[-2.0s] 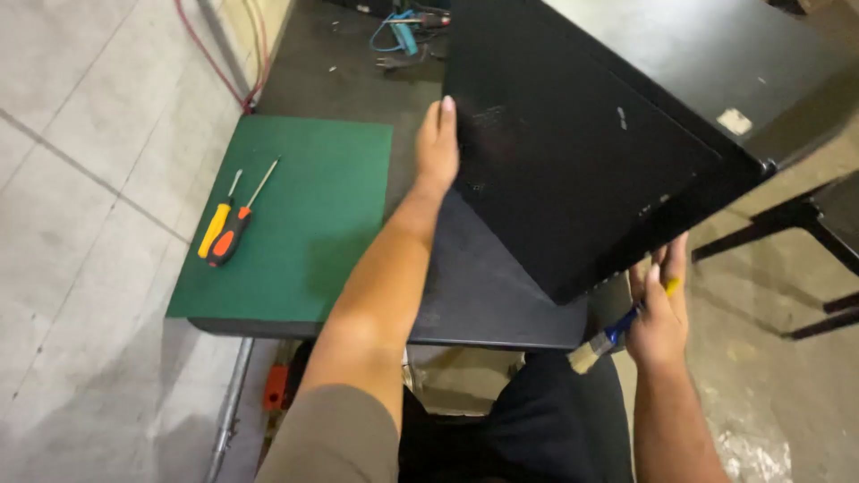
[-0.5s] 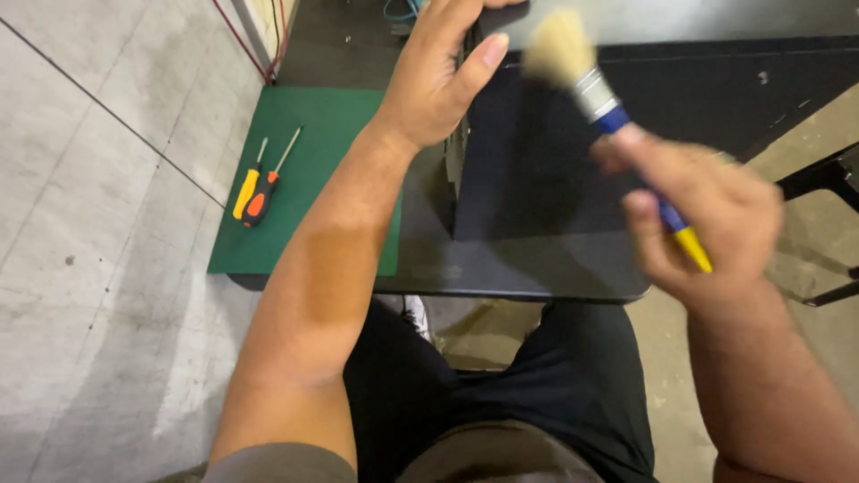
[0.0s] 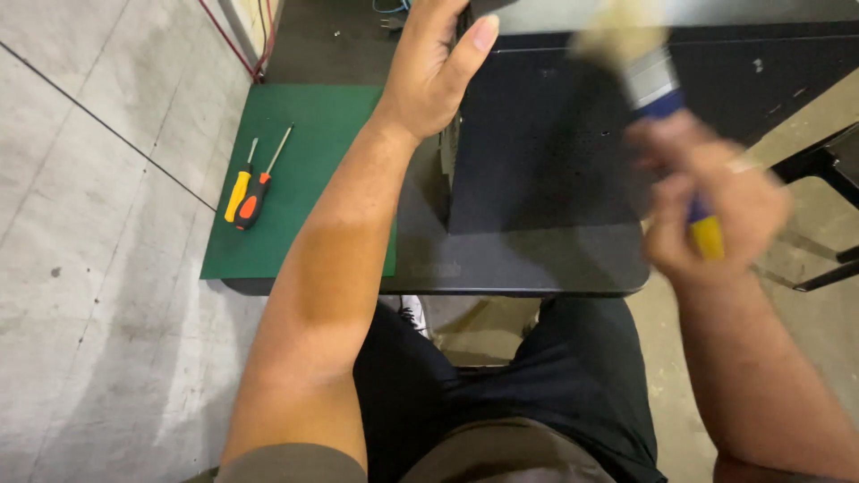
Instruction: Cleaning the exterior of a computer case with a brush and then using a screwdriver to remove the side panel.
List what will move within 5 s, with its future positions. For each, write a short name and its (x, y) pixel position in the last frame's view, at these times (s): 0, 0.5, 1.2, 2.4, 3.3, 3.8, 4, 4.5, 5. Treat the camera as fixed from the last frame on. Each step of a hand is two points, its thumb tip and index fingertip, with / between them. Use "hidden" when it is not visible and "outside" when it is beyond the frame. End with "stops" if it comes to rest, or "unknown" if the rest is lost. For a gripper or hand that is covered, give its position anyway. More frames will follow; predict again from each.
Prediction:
black computer case: (605, 98) (584, 108) (561, 113) (532, 78) (553, 85) (558, 91) (563, 89) (622, 88) (577, 73)
black vented side panel: (594, 136) (574, 137) (566, 136) (553, 124) (565, 126) (572, 125) (562, 127) (611, 122) (581, 120)
blue and yellow paintbrush: (664, 118) (764, 111) (644, 249) (703, 256) (652, 187) (672, 168) (740, 120) (538, 161) (517, 267)
right hand: (643, 190)/(643, 150) (717, 181)/(706, 143) (666, 268)/(652, 256) (697, 272)/(683, 257) (606, 237)/(601, 227) (671, 237)/(656, 211) (721, 191)/(694, 158) (564, 210)/(538, 182) (547, 283)/(527, 269)

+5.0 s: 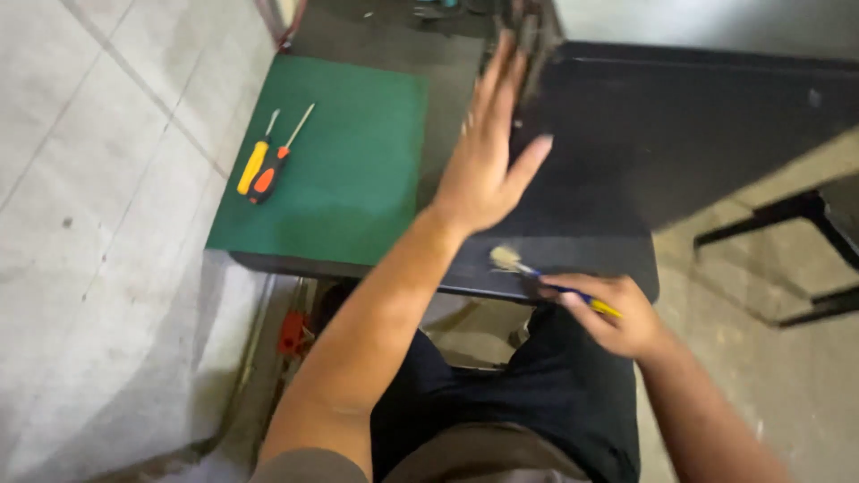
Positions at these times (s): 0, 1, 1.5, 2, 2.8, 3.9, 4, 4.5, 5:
black computer case: (671, 94) (671, 94) (671, 94) (671, 94) (671, 94) (674, 97) (650, 102) (655, 79) (680, 73)
black vented side panel: (658, 145) (658, 145) (658, 145) (658, 145) (658, 145) (681, 176) (659, 178) (714, 157) (697, 155)
blue and yellow paintbrush: (548, 282) (377, 198) (247, 141) stops
orange and black screwdriver: (279, 157) (279, 157) (279, 157) (304, 149) (614, 365) (642, 289) (629, 303) (651, 254) (646, 262)
left hand: (552, 135)/(522, 54) (381, 186)/(385, 198) (293, 159)/(272, 144) (312, 161)/(285, 152) (641, 273)/(639, 246) (680, 133)/(770, 34) (684, 135)/(773, 36) (753, 116)/(800, 16) (779, 119)/(818, 31)
right hand: (566, 299)/(546, 283) (521, 289)/(506, 254) (556, 256)/(547, 256) (560, 251)/(554, 258) (572, 347)/(573, 369) (622, 254)/(615, 226) (612, 262)/(613, 229) (640, 219)/(634, 224) (637, 229)/(622, 228)

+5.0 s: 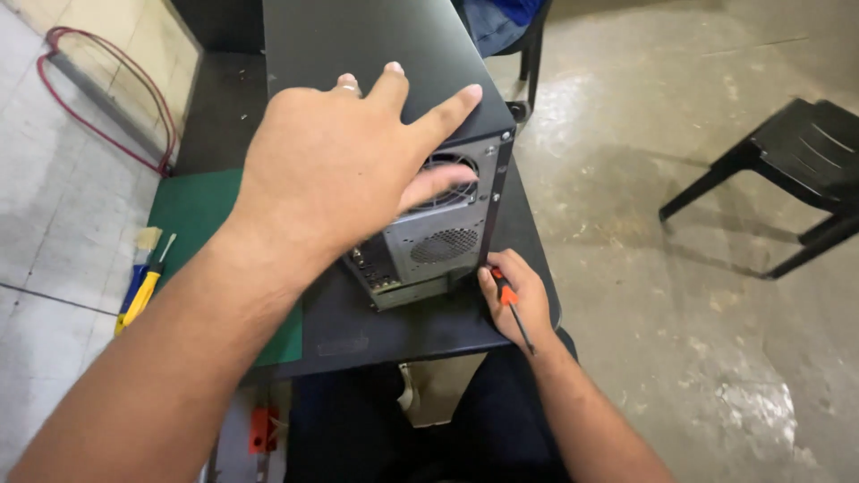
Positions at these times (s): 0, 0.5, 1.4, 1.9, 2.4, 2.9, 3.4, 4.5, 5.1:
black computer case: (409, 148) (367, 123) (368, 163) (401, 145) (406, 152) (405, 157) (406, 153) (408, 141) (402, 145)
black vented side panel: (498, 195) (493, 206) (483, 228) (509, 203) (512, 209) (514, 210) (517, 206) (500, 234) (501, 235)
orange and black screwdriver: (509, 298) (526, 287) (538, 357) (574, 338) (582, 338) (594, 323) (583, 322) (591, 315) (592, 314)
small silver screw: (495, 197) (495, 197) (495, 197) (495, 197) (495, 197) (486, 189) (479, 188) hidden hidden
left hand: (474, 180)/(469, 98) (547, 176)/(513, 164) (537, 150)/(496, 174) (563, 152)/(528, 180) (552, 163)/(508, 194) (542, 166)/(503, 199) (538, 159)/(505, 196) (499, 154)/(487, 182) (502, 160)/(494, 187)
right hand: (484, 271)/(481, 269) (500, 297)/(507, 291) (534, 404)/(551, 371) (576, 385)/(586, 353) (583, 382)/(590, 352) (641, 370)/(604, 341) (609, 390)/(620, 332) (653, 392)/(687, 333) (636, 387)/(678, 342)

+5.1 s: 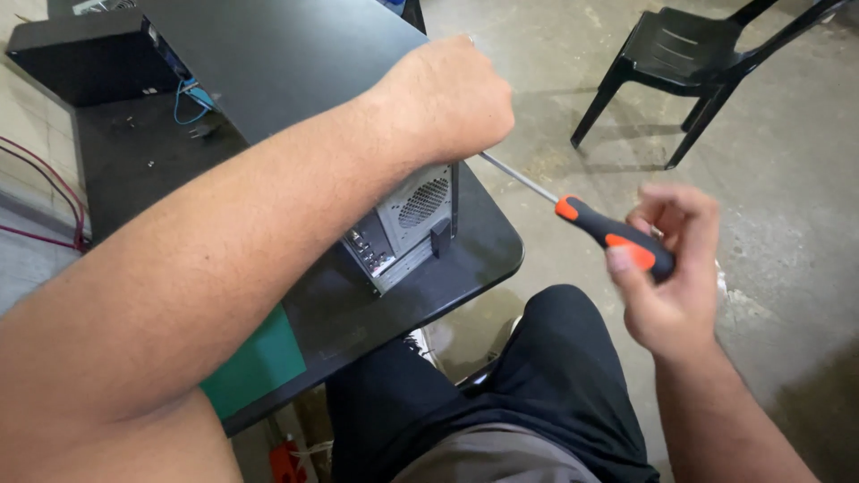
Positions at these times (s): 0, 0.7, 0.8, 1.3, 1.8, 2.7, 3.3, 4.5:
black computer case: (349, 127) (352, 129) (354, 129) (353, 130) (354, 128) (355, 134) (355, 135) (285, 168)
black vented side panel: (455, 195) (454, 198) (456, 199) (455, 200) (454, 199) (453, 201) (450, 207) (384, 199)
orange and black screwdriver: (570, 211) (566, 218) (572, 209) (566, 220) (560, 223) (558, 239) (633, 240) (421, 255)
left hand: (448, 111)/(448, 138) (444, 110)/(445, 140) (446, 109)/(445, 138) (447, 109)/(443, 138) (444, 110)/(441, 137) (439, 109)/(435, 138) (438, 119)/(436, 146) (250, 290)/(237, 297)
right hand: (626, 248)/(644, 202) (612, 259)/(650, 216) (647, 246)/(656, 192) (617, 261)/(649, 215) (603, 274)/(627, 231) (602, 286)/(572, 288) (669, 278)/(687, 262) (388, 262)/(396, 205)

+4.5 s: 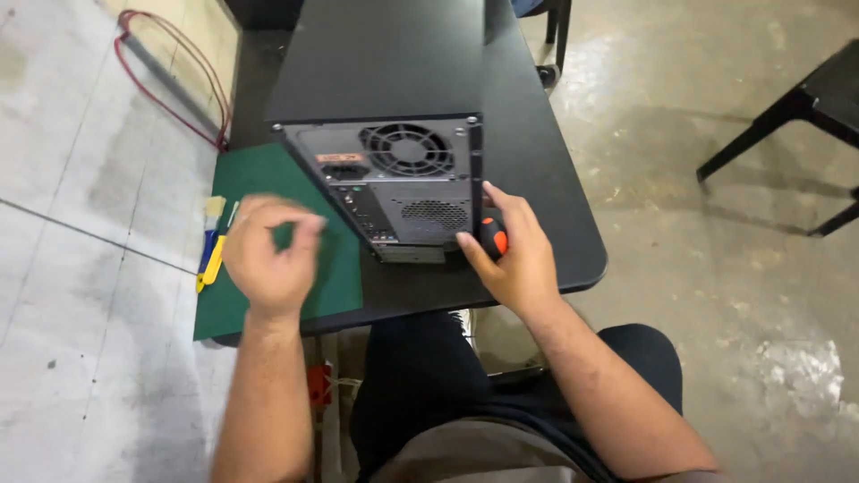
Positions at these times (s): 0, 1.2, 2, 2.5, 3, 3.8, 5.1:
black computer case: (396, 121) (430, 114) (411, 113) (437, 93) stops
black vented side panel: (476, 174) (460, 184) (492, 134) (683, 167) (724, 287) (413, 231) hidden
orange and black screwdriver: (495, 239) (506, 232) (515, 237) (775, 322) (688, 356) (610, 387) (588, 328)
left hand: (335, 222)/(324, 225) (346, 141)/(326, 83) (377, 133)/(353, 80) (365, 150)/(339, 89) (519, 320)/(528, 282) (159, 345)/(196, 311) unknown
right hand: (462, 236)/(486, 184) (473, 220)/(485, 197) (503, 231)/(514, 223) (718, 290)/(773, 300) (853, 383)/outside (648, 346)/(651, 335) (606, 287)/(605, 295)

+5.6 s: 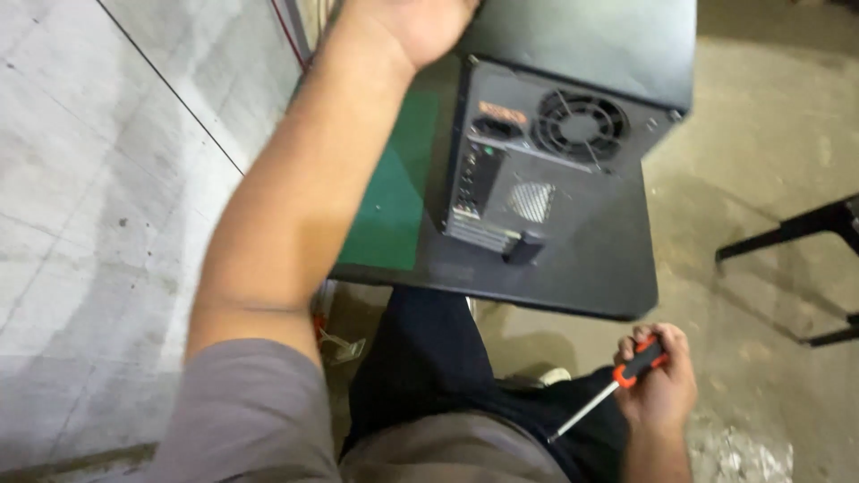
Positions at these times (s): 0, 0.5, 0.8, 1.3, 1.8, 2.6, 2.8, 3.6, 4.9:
black computer case: (564, 107) (564, 107) (564, 107) (564, 107) (564, 107) (540, 102) (548, 123) (610, 130) (585, 115)
black vented side panel: hidden outside outside (400, 6) (387, 30) stops
orange and black screwdriver: (625, 376) (608, 310) (603, 296) (592, 293) (587, 292) (593, 308) (592, 317) (581, 303) (298, 177)
right hand: (665, 333)/(659, 335) (666, 279)/(656, 280) (663, 277)/(650, 277) (647, 270)/(635, 271) (640, 270)/(630, 268) (641, 280)/(631, 281) (638, 284)/(629, 284) (608, 270)/(606, 271) (560, 275)/(560, 278)

